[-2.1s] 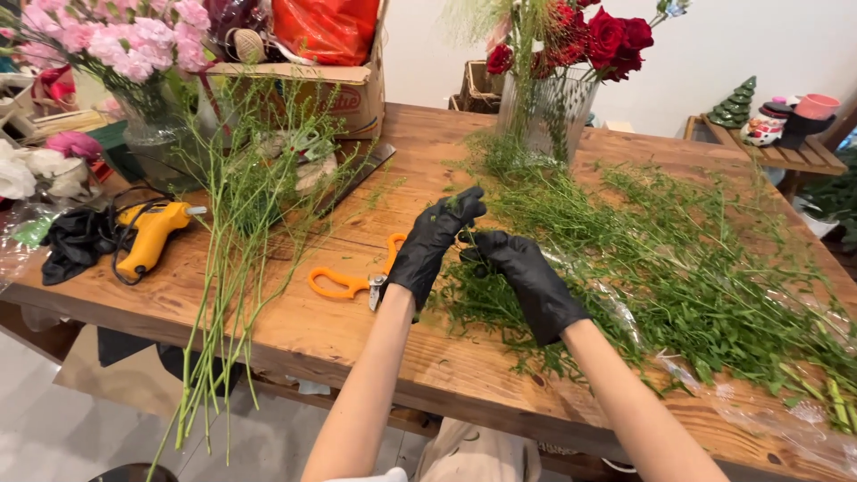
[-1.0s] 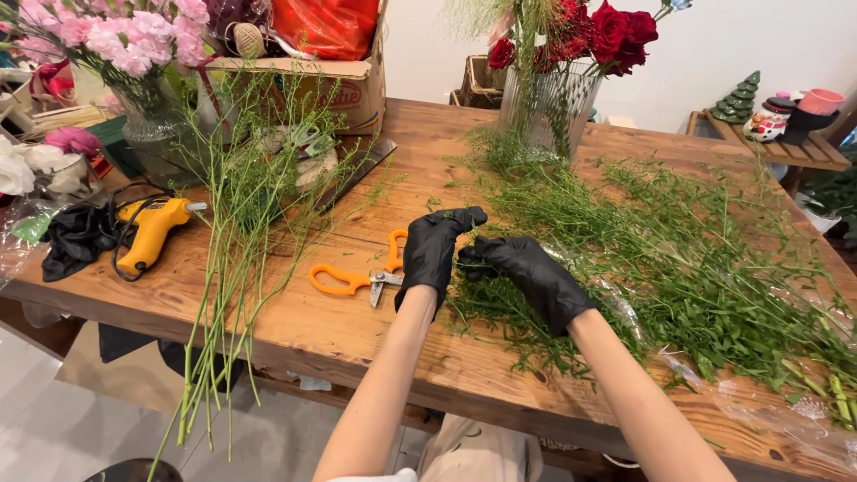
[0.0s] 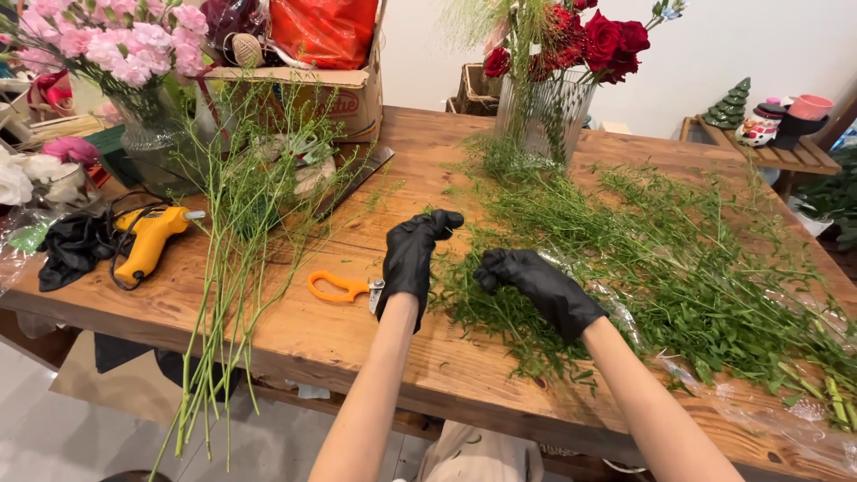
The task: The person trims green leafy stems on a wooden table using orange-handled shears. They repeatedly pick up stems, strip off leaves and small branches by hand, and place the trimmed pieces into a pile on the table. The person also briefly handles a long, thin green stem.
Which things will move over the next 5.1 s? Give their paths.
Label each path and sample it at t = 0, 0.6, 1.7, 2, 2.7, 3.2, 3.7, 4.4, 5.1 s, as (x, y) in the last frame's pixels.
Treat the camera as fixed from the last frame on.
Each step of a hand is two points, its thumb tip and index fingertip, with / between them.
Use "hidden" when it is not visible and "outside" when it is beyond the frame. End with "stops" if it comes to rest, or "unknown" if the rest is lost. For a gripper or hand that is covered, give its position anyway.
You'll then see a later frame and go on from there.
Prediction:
long thin branching green stem: (479, 248) (498, 264) (538, 266) (496, 241) (501, 239) (510, 246) (510, 249) (500, 243) (543, 251)
left hand: (461, 219)/(450, 220) (488, 235)/(477, 224) (477, 211)/(474, 227) (488, 215)/(483, 223) (489, 206)/(476, 223) (471, 174)/(457, 183) (492, 237)/(496, 235) (487, 239)/(480, 240) (444, 230)/(446, 231)
right hand: (487, 260)/(480, 265) (493, 280)/(492, 286) (606, 228)/(611, 207) (497, 248)/(489, 237) (497, 271)/(486, 271) (520, 276)/(509, 264) (524, 283)/(508, 270) (498, 253)/(486, 252) (558, 276)/(547, 274)

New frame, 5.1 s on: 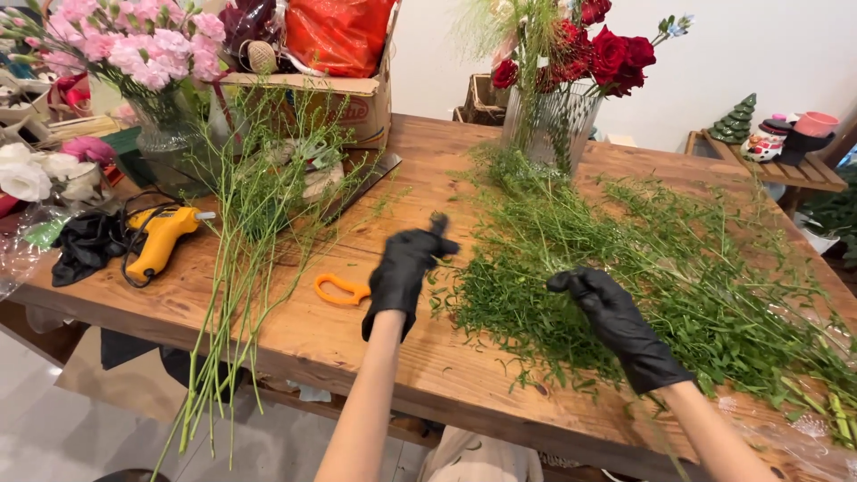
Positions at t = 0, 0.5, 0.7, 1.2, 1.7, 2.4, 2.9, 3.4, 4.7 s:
long thin branching green stem: (549, 261) (595, 261) (641, 253) (653, 217) (620, 225) (652, 249) (627, 261) (594, 256) (605, 278)
left hand: (452, 238)/(453, 239) (558, 222)/(545, 204) (639, 204)/(640, 170) (683, 195)/(672, 189) (607, 187)/(601, 194) (647, 162)/(642, 166) (590, 180)/(532, 130) (551, 195)/(561, 224) (500, 237)/(510, 246)
right hand: (564, 286)/(552, 284) (622, 297)/(612, 291) (658, 287)/(656, 280) (630, 213)/(625, 226) (614, 257)/(624, 266) (621, 294)/(698, 228) (651, 318)/(636, 303) (623, 321)/(612, 307) (612, 330)/(582, 328)

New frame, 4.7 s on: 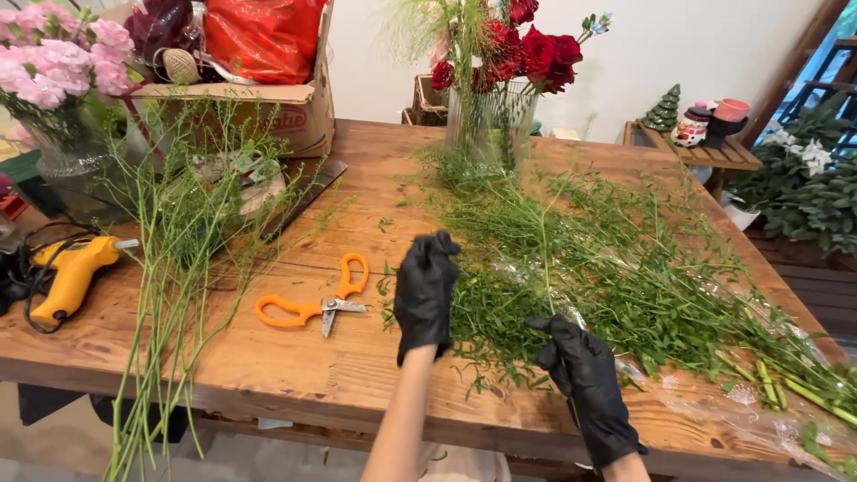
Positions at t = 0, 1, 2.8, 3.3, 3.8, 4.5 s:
long thin branching green stem: (548, 274) (515, 302) (515, 307) hidden hidden (520, 294)
left hand: (443, 243)/(454, 250) (511, 295)/(514, 305) (484, 257)/(473, 251) (493, 279)/(502, 266) (486, 275)/(500, 278) (488, 298)/(473, 263)
right hand: (558, 325)/(531, 326) (537, 341)/(530, 367) unknown

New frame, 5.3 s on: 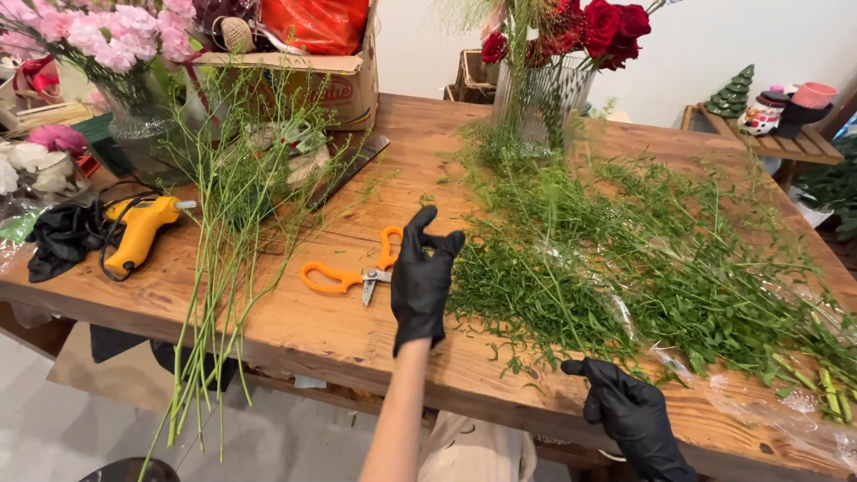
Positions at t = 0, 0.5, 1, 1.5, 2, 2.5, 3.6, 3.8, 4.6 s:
long thin branching green stem: (552, 281) (554, 286) (554, 282) (551, 282) (561, 276) (594, 263) (554, 275) (551, 280) (570, 281)
left hand: (461, 232)/(435, 212) (444, 206)/(441, 190) (437, 198)/(439, 197) (478, 221)/(488, 209) (524, 252)/(526, 215) (452, 210)/(436, 173) (467, 219)/(487, 183) (491, 238)/(520, 191) (417, 208)/(416, 212)
right hand: (598, 384)/(588, 360) (603, 388)/(592, 363) (601, 379)/(584, 363) (601, 383)/(585, 362) (601, 373)/(584, 361) (617, 366)/(597, 381) (605, 379)/(588, 365) (597, 385)/(578, 373) (615, 379)/(597, 373)

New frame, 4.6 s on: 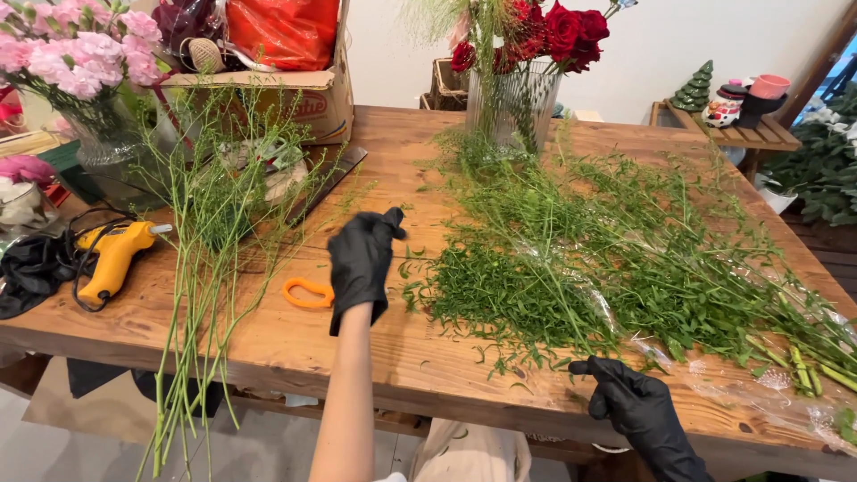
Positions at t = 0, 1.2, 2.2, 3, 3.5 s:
long thin branching green stem: (549, 278) (165, 283) hidden hidden hidden
left hand: (393, 218)/(393, 222) (151, 363)/(170, 351) (378, 445)/(378, 419) (398, 474)/(408, 456) (415, 481)/(423, 467)
right hand: (599, 372)/(581, 367) (531, 350)/(507, 336) (644, 423)/(625, 404) (530, 481)/(523, 459) (528, 479)/(525, 466)

